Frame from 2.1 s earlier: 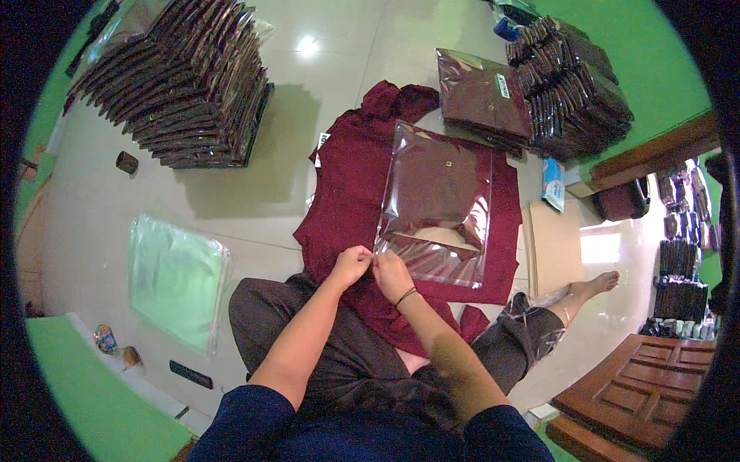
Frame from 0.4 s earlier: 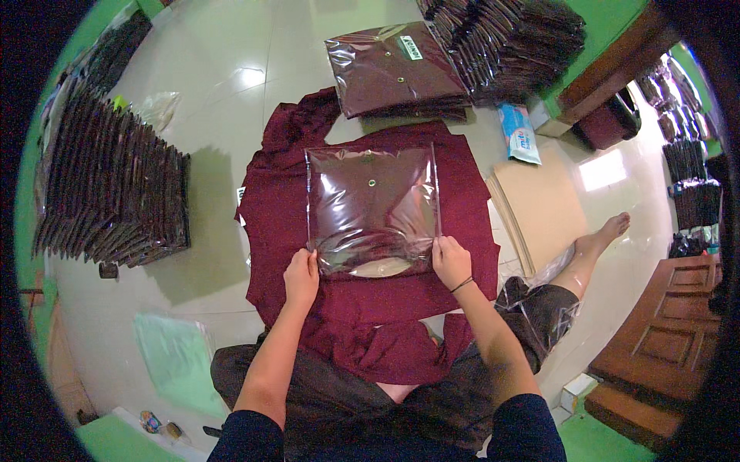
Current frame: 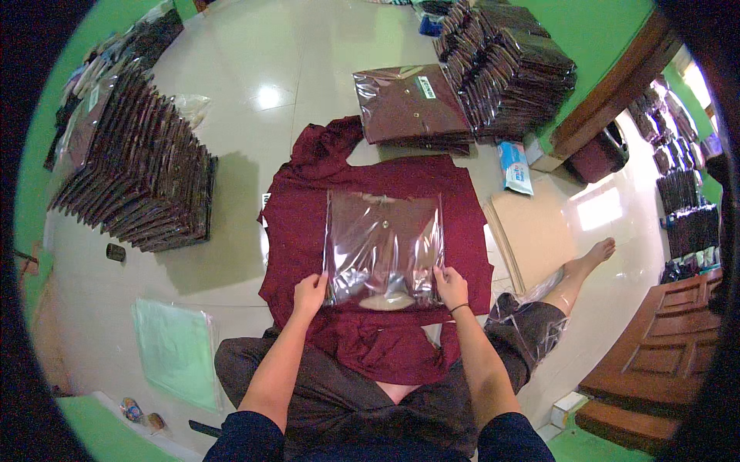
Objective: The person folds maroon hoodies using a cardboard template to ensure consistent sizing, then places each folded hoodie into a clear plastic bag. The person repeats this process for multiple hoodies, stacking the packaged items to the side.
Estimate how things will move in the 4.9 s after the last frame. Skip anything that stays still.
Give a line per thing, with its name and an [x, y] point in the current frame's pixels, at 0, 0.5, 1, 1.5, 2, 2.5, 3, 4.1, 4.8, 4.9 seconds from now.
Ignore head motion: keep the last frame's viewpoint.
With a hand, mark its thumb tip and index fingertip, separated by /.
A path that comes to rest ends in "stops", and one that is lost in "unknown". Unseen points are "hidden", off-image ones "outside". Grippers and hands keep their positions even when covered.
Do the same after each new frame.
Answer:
folded maroon hoodie in clear plastic bag: [384, 248] [370, 282] [371, 266] [368, 271] [365, 199] [403, 108] [407, 107] [417, 99] stops
unbagged maroon hoodie: [306, 237] [306, 237] [306, 237] [306, 237] [306, 237] [306, 237] [306, 237] [306, 237] [384, 245] [383, 246]
left hand: [324, 273]/[321, 283] [314, 260]/[316, 248] unknown
right hand: [439, 268]/[443, 276] [448, 265]/[435, 259] [377, 284]/[386, 260] [376, 257]/[387, 235] [411, 185]/[414, 179] [425, 129]/[426, 137] [427, 123]/[429, 140] [429, 231]/[439, 211] [465, 312]/[465, 306] [467, 314]/[467, 308]

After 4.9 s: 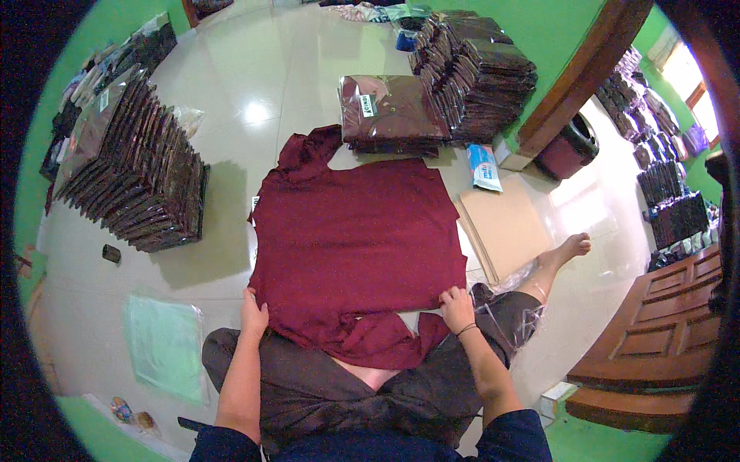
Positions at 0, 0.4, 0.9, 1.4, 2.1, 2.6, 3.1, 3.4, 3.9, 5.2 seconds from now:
unbagged maroon hoodie: [358, 240] [359, 242] [351, 244] [375, 220] [375, 220] [375, 220] [375, 220] [376, 250] stops
tan cardboard sheet: [504, 232] [506, 226] [517, 224] [364, 224] [355, 249] [342, 248] [340, 239] [340, 236] [337, 241] [346, 257]
left hand: [264, 304]/[250, 289] [266, 306]/[253, 299] [268, 304]/[258, 305] [259, 282]/[249, 279] [327, 261]/[301, 246] [327, 251]/[296, 235] [327, 276]/[306, 256] [322, 293]/[305, 274] [304, 272]/[303, 269] [284, 293]/[282, 283]
right hand: [444, 305]/[443, 300] [485, 261]/[488, 259] [506, 259]/[507, 259] [323, 267]/[328, 266] [396, 246]/[395, 243] [384, 247]/[392, 235] [339, 339]/[352, 331] [347, 353]/[357, 349] [362, 342]/[351, 336] [442, 271]/[442, 258]

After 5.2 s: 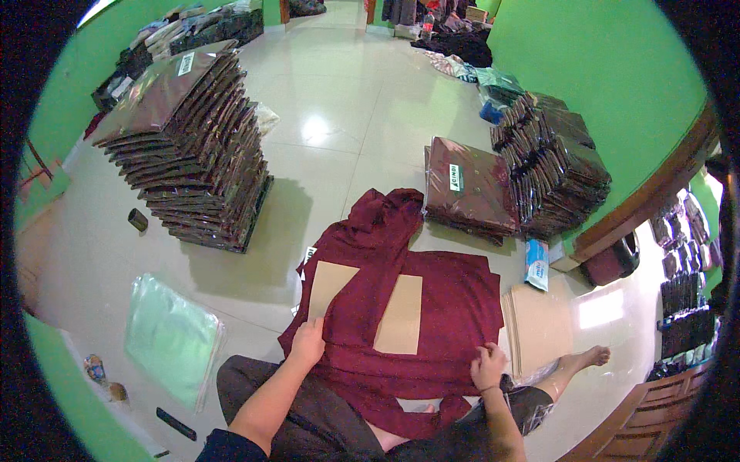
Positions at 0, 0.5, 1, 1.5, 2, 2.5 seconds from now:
unbagged maroon hoodie: [428, 323] [387, 291] [399, 297] [413, 324] [408, 335] [425, 326]
left hand: [318, 337]/[320, 326] [349, 322]/[336, 309] [340, 325]/[334, 313] [329, 337]/[343, 324] [334, 279]/[330, 270] [334, 250]/[331, 240]
right hand: [476, 356]/[480, 345] [407, 241]/[423, 248] [455, 233]/[449, 233] [489, 343]/[495, 333] [487, 309]/[488, 302] [485, 285]/[486, 277]

